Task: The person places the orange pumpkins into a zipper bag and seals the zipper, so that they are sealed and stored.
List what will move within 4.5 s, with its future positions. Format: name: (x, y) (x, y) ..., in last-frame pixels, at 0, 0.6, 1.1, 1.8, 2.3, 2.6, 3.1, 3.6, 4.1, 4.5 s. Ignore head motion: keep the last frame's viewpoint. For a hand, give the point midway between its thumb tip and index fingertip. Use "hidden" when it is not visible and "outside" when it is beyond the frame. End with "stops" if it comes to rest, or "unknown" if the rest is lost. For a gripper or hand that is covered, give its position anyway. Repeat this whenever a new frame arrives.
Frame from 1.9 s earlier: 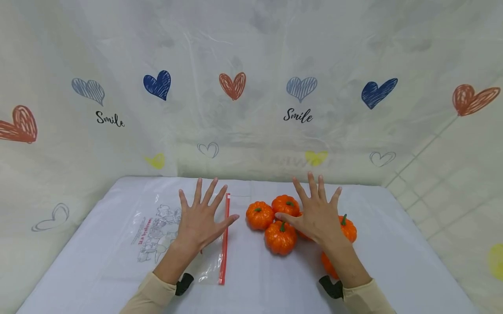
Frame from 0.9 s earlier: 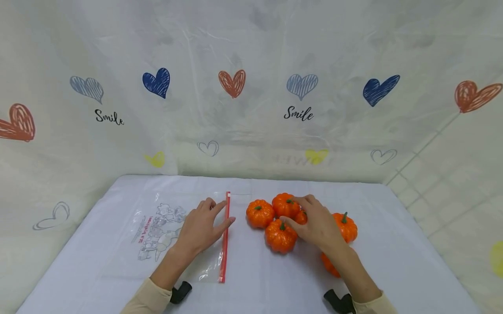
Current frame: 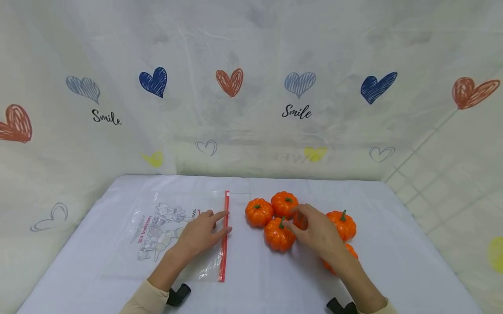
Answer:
small orange pumpkin: (280, 235) (280, 235) (280, 235) (277, 234) (276, 235) (275, 236) (270, 236) (265, 233) (259, 230) (256, 228)
right hand: (295, 223) (290, 229) (288, 232) (286, 234) (288, 236) (285, 236) (280, 237) (275, 235) (271, 232) (268, 231)

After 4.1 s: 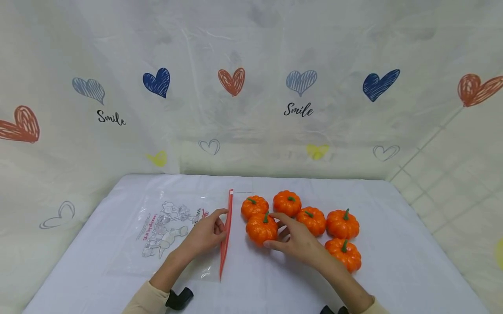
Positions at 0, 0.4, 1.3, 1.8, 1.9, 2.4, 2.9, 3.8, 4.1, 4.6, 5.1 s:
clear zipper bag with red seal: (171, 231) (171, 230) (168, 223) (167, 222) stops
small orange pumpkin: (262, 229) (259, 227) (252, 222) (247, 220) (246, 219) (242, 217) (237, 215) (232, 211) (231, 212) (231, 213) (228, 217)
left hand: (234, 223) (232, 220) (222, 215) (218, 213) (218, 213) (219, 215) (219, 218) (217, 215) stops
right hand: (273, 230) (270, 230) (263, 225) (258, 222) (257, 221) (252, 218) (247, 217) (242, 213) stops

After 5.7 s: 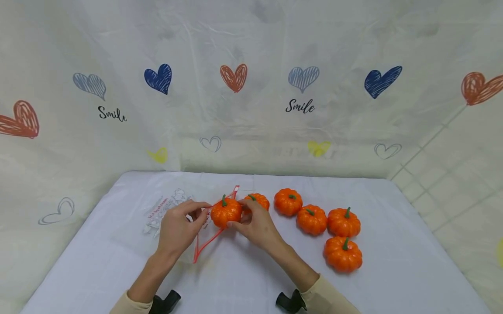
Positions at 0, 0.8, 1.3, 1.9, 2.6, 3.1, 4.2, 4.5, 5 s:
small orange pumpkin: (226, 213) (225, 217) (221, 219) (220, 217) (218, 216) stops
right hand: (238, 214) (235, 218) (234, 219) (233, 218) (230, 217) (237, 215) (265, 201) (267, 201) (263, 204)

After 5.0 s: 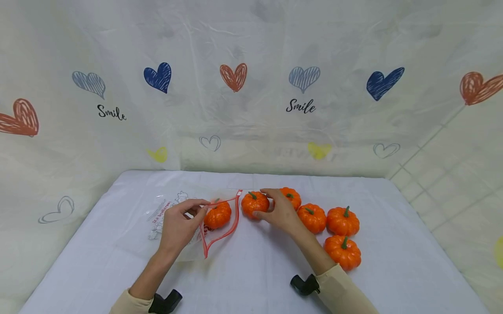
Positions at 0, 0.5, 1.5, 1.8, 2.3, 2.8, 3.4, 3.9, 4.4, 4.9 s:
small orange pumpkin: (255, 205) (250, 211) (252, 220) (250, 224) (248, 227) (247, 228) (244, 222) (241, 219) (237, 221) (235, 217)
right hand: (263, 203) (261, 210) (258, 218) (258, 223) (259, 227) (259, 228) (255, 223) (251, 221) (248, 222) (244, 219)

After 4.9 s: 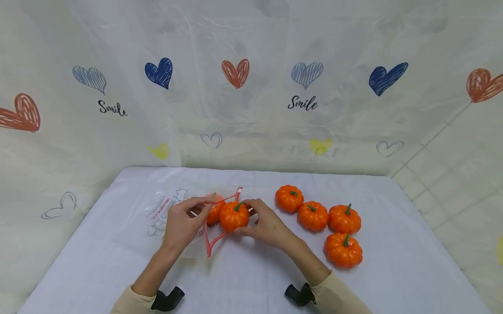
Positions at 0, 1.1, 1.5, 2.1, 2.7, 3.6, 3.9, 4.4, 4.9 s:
small orange pumpkin: (234, 216) (232, 212) (231, 214) (228, 213) (225, 212) stops
right hand: (244, 218) (241, 217) (241, 217) (242, 216) (239, 214) (238, 214) (243, 212) (258, 202) (271, 193)

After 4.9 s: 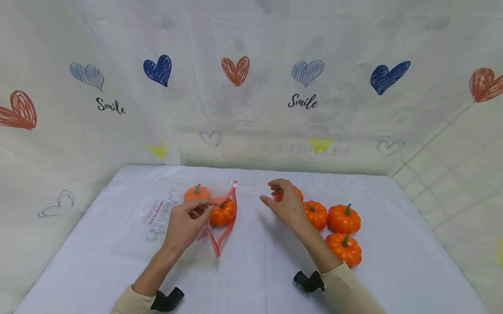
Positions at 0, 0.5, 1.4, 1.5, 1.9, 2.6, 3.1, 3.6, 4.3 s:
small orange pumpkin: (288, 196) (288, 196) (288, 196) (288, 196) (288, 198) (278, 202) (271, 207) (262, 212) (261, 214)
right hand: (271, 192) (281, 189) (291, 189) (292, 190) (296, 192) (285, 197) (277, 204) (270, 208) (268, 213)

